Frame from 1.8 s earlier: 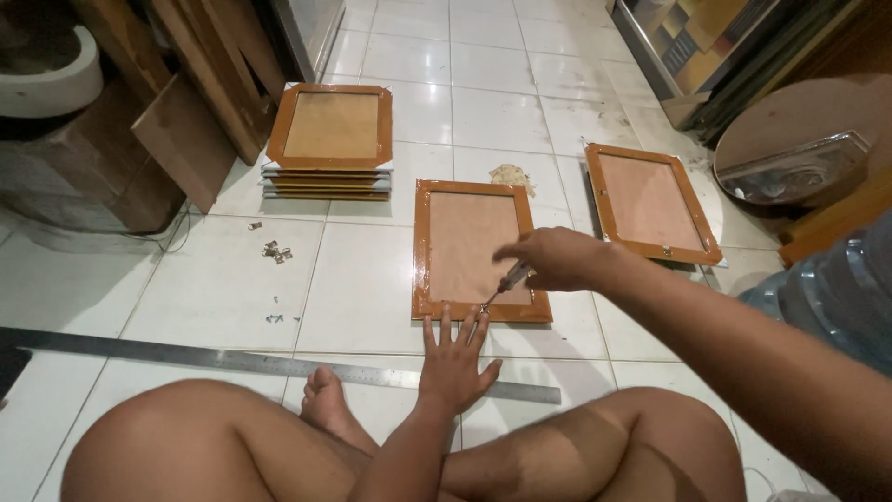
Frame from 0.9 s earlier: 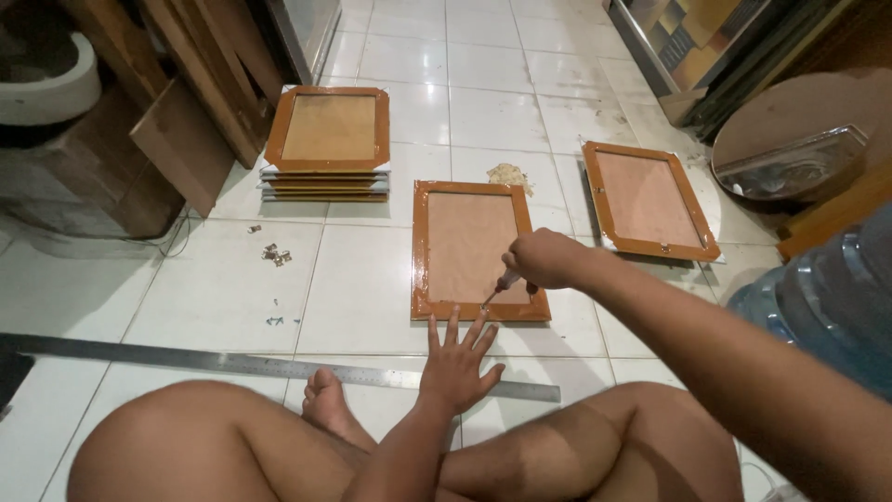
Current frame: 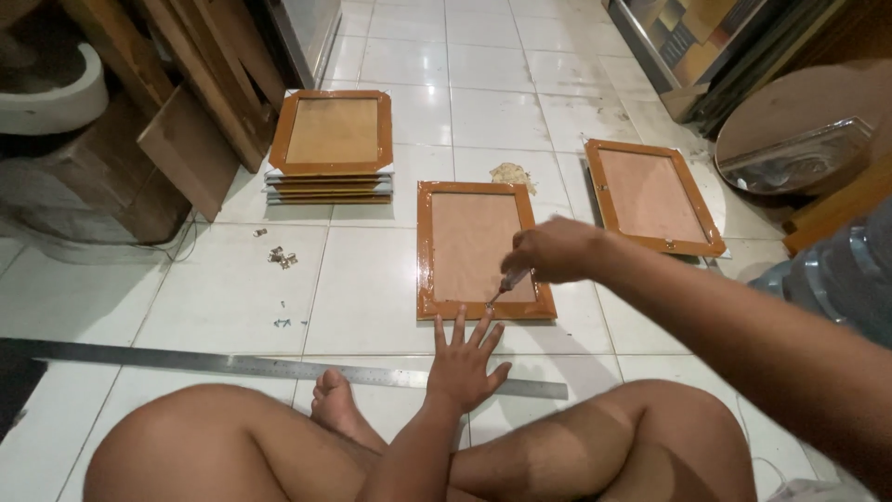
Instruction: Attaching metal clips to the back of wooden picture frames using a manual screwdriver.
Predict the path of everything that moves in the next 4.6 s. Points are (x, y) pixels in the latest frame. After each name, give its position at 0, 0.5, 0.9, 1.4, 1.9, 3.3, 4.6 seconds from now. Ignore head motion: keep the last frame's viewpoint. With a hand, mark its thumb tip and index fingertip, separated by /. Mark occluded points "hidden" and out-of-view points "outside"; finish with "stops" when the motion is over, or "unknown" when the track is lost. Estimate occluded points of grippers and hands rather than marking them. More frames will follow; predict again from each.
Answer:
left hand: (510, 364)/(501, 329) (510, 364)/(502, 330) (510, 364)/(502, 331) (507, 365)/(499, 334) (499, 360)/(496, 334) (502, 383)/(501, 335) (493, 394)/(482, 357)
right hand: (531, 273)/(506, 268) (521, 272)/(512, 258) (508, 271)/(508, 274) (524, 282)/(504, 291) (510, 271)/(511, 277) (512, 287)/(493, 278) (496, 278)/(505, 265)

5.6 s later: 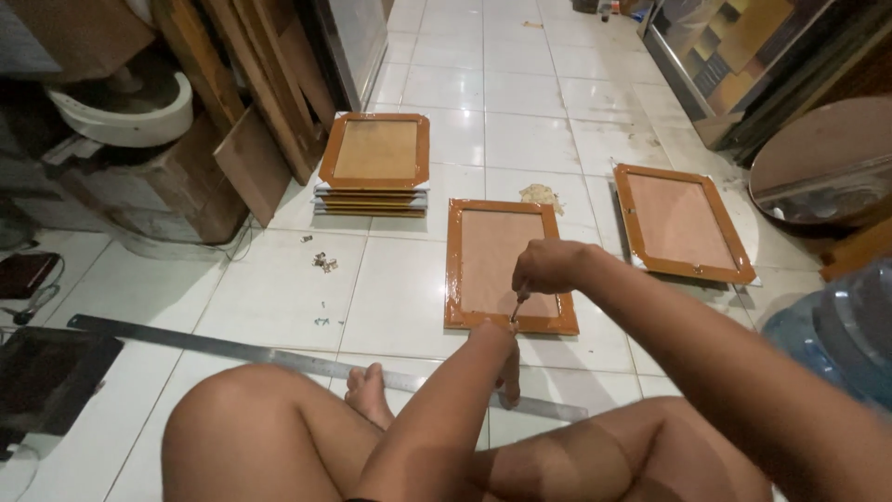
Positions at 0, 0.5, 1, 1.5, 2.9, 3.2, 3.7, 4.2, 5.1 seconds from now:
left hand: (502, 409)/(485, 385) (442, 425)/(433, 399) (500, 410)/(488, 381) (491, 412)/(495, 374) (509, 405)/(509, 367) (503, 407)/(506, 375) (498, 409)/(508, 370) (498, 405)/(493, 379) (497, 396)/(498, 369)
right hand: (526, 292)/(519, 296) (516, 301)/(520, 296) (520, 302)/(519, 296) (517, 305)/(512, 301) (531, 310)/(524, 310) (519, 296)/(528, 303) (513, 308)/(520, 301) stops

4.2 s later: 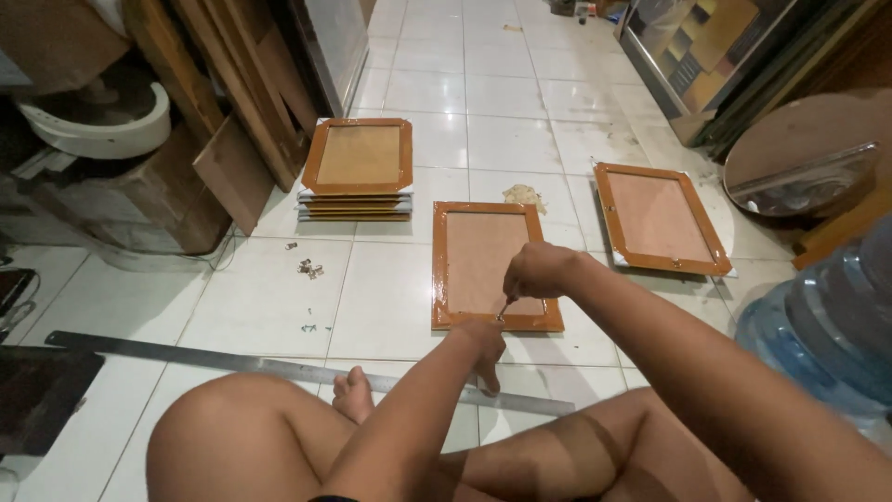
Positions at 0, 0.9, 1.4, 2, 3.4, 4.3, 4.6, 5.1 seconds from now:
left hand: (492, 391)/(486, 367) (490, 383)/(490, 358) (489, 382)/(497, 351) (493, 387)/(492, 354) (498, 385)/(487, 362) (484, 395)/(484, 365) (485, 390)/(494, 358) (480, 384)/(492, 353)
right hand: (508, 295)/(501, 296) (507, 295)/(507, 276) (509, 272)/(525, 287) (500, 287)/(509, 296) (510, 287)/(522, 289) (524, 288)/(512, 287) (511, 279)/(519, 289) (509, 292)/(503, 293)

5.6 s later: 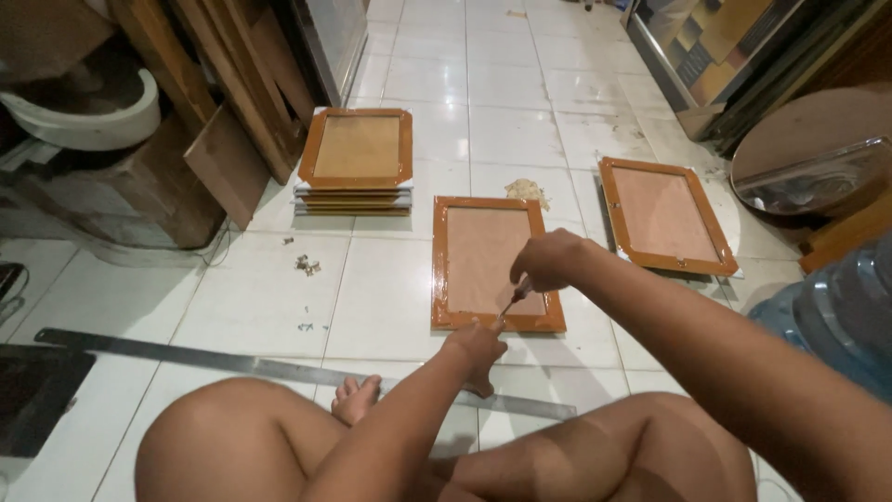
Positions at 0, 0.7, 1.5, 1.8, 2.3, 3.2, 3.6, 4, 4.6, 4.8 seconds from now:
left hand: (483, 392)/(495, 355) (490, 392)/(493, 352) (483, 391)/(489, 357) (492, 391)/(496, 356) (502, 394)/(489, 365) (494, 393)/(480, 367) (488, 391)/(478, 366) (491, 393)/(482, 367) (480, 385)/(488, 359) (477, 386)/(489, 359)
right hand: (534, 282)/(515, 284) (520, 295)/(502, 296) (516, 291)/(514, 304) (519, 296)/(522, 288) (516, 301)/(530, 299) (516, 290)/(510, 281) (519, 299)/(518, 301) (520, 296)/(513, 304) (522, 295)/(512, 301) (520, 284)/(529, 294)

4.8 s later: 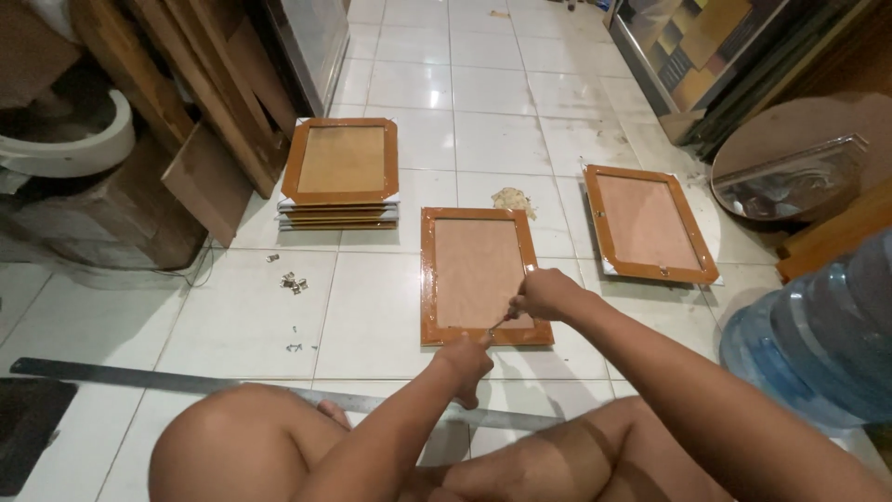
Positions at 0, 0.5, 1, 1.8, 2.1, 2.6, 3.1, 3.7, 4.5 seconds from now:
left hand: (467, 403)/(479, 375) (469, 401)/(476, 375) (477, 400)/(475, 372) (477, 399)/(474, 372) (474, 402)/(474, 372) (479, 404)/(476, 376) (488, 400)/(480, 375) stops
right hand: (507, 302)/(517, 311) (497, 307)/(495, 307) (518, 319)/(503, 324) (497, 316)/(494, 319) (503, 305)/(507, 292) (502, 304)/(506, 309) (507, 318)/(499, 325) (516, 310)/(501, 315) (532, 311)/(503, 314)

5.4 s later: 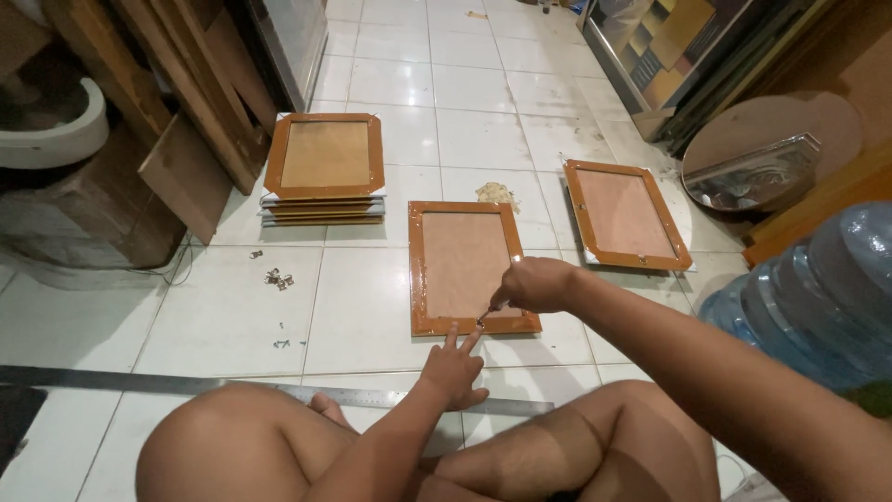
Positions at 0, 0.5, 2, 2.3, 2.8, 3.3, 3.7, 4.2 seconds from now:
left hand: (484, 393)/(471, 372) (483, 386)/(480, 359) (477, 367)/(471, 327) (479, 372)/(473, 327) (476, 374)/(479, 331) (480, 370)/(479, 333) (485, 376)/(478, 330) (481, 374)/(473, 329)
right hand: (507, 305)/(495, 308) (498, 299)/(484, 289) (491, 295)/(489, 285) (511, 299)/(488, 283) (490, 297)/(483, 283) (495, 302)/(488, 296) (494, 303)/(495, 304) (503, 297)/(490, 296)

